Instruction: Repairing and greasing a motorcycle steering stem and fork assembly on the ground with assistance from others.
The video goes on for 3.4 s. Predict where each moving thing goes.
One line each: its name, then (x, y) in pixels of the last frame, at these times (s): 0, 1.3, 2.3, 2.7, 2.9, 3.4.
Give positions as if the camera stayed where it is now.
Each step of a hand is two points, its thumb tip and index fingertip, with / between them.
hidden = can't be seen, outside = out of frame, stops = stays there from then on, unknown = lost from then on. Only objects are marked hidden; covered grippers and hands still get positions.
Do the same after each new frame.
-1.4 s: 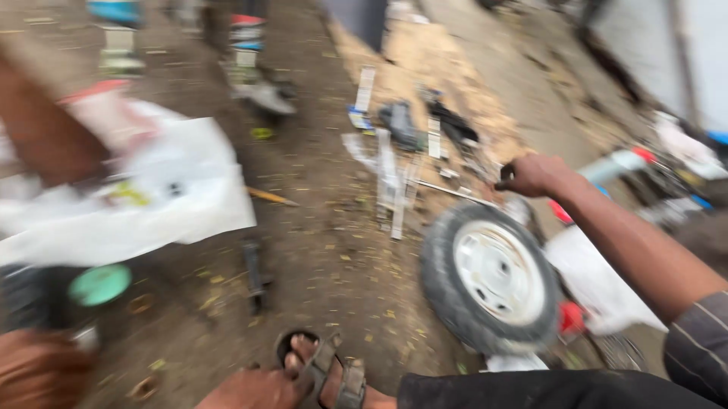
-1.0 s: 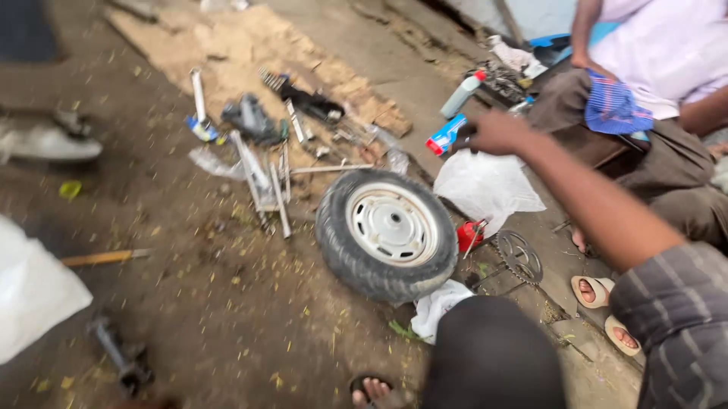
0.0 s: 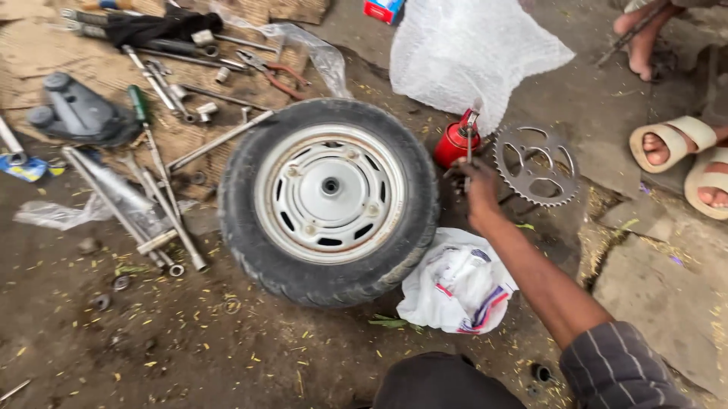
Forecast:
left hand: outside/(104, 375) outside unknown

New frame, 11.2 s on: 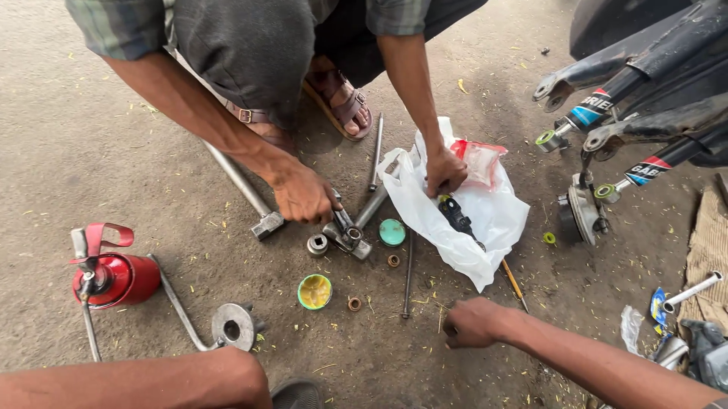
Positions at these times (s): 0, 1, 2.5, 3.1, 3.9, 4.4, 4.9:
steel-handled hammer: (245, 189) (245, 189) (253, 183) (322, 254) (292, 242) (298, 232) (293, 220)
black fork link arm with bushing: (345, 223) hidden (365, 237) (361, 240) (374, 244) stops
right hand: (449, 347)/(458, 339) (461, 263)/(459, 261) (405, 264)/(419, 230) (382, 258)/(390, 250) (377, 261)/(386, 235) (377, 263)/(388, 241) (381, 259)/(388, 237)

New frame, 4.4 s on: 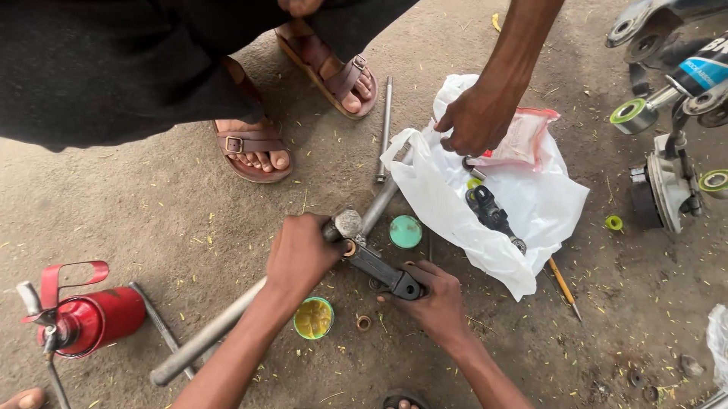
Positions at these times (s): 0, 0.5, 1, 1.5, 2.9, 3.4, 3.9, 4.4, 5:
steel-handled hammer: (250, 301) (244, 281) (244, 286) (286, 319) (307, 292) (304, 304) (305, 294) (289, 269) (292, 291)
black fork link arm with bushing: (382, 270) (381, 267) (380, 269) (375, 268) (379, 264) (376, 274) (379, 277) (371, 267) (365, 267)
left hand: (345, 245)/(336, 230) (341, 244)/(339, 227) (338, 249)/(341, 234) (332, 305)/(317, 261) (335, 280)/(313, 319) (334, 308)/(326, 298) (331, 301)/(302, 333) (311, 299)/(294, 317) (319, 299)/(295, 315)
right hand: (382, 301)/(398, 265) (387, 296)/(397, 261) (391, 297)/(394, 261) (391, 294)/(397, 259) (402, 289)/(401, 273) (397, 296)/(398, 278) (391, 298)/(396, 278) (397, 297)/(401, 282) (392, 289)/(395, 272)

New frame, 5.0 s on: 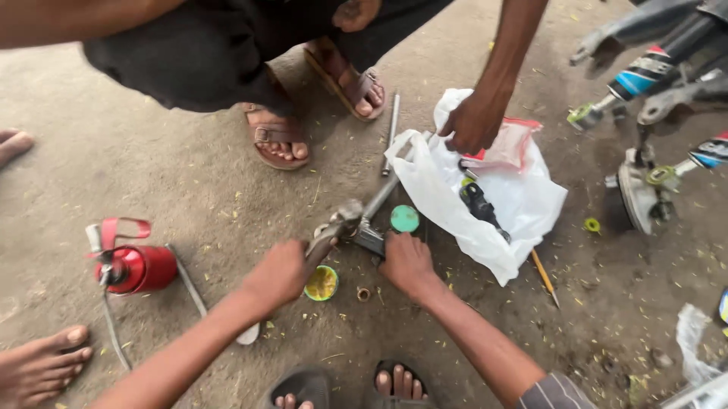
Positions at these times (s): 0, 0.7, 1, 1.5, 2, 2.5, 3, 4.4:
steel-handled hammer: (309, 256) (309, 243) (309, 235) (317, 252) (315, 257) (316, 235) (320, 223) (321, 255)
left hand: (332, 241)/(313, 258) (329, 238)/(314, 257) (333, 238)/(317, 249) (325, 247)/(311, 243) (336, 251)/(304, 269) (332, 244)/(309, 252) (343, 229)/(324, 238) (340, 241)/(325, 241)

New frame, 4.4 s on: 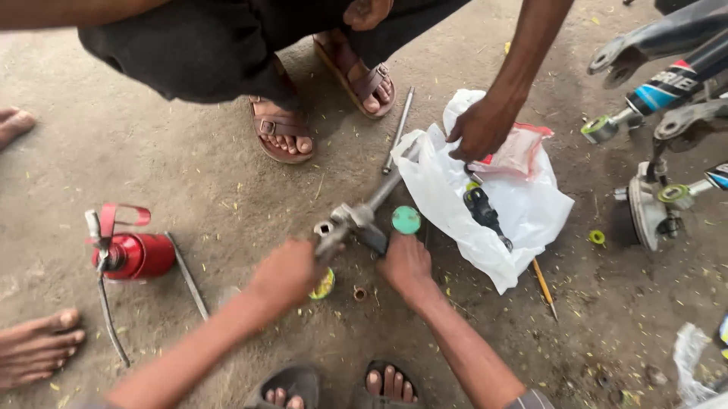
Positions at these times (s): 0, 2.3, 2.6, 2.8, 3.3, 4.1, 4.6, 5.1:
steel-handled hammer: (318, 252) hidden (297, 350) (293, 349) (295, 347) (324, 313) stops
black fork link arm with bushing: (372, 237) (374, 250) (368, 243) (365, 248) (365, 250) stops
right hand: (388, 260)/(396, 247) (372, 268)/(375, 257) (369, 268)/(368, 269) (370, 257)/(352, 266) (343, 271)/(354, 274) (342, 276)/(356, 277) (341, 279)/(360, 279) (348, 280)/(356, 282)

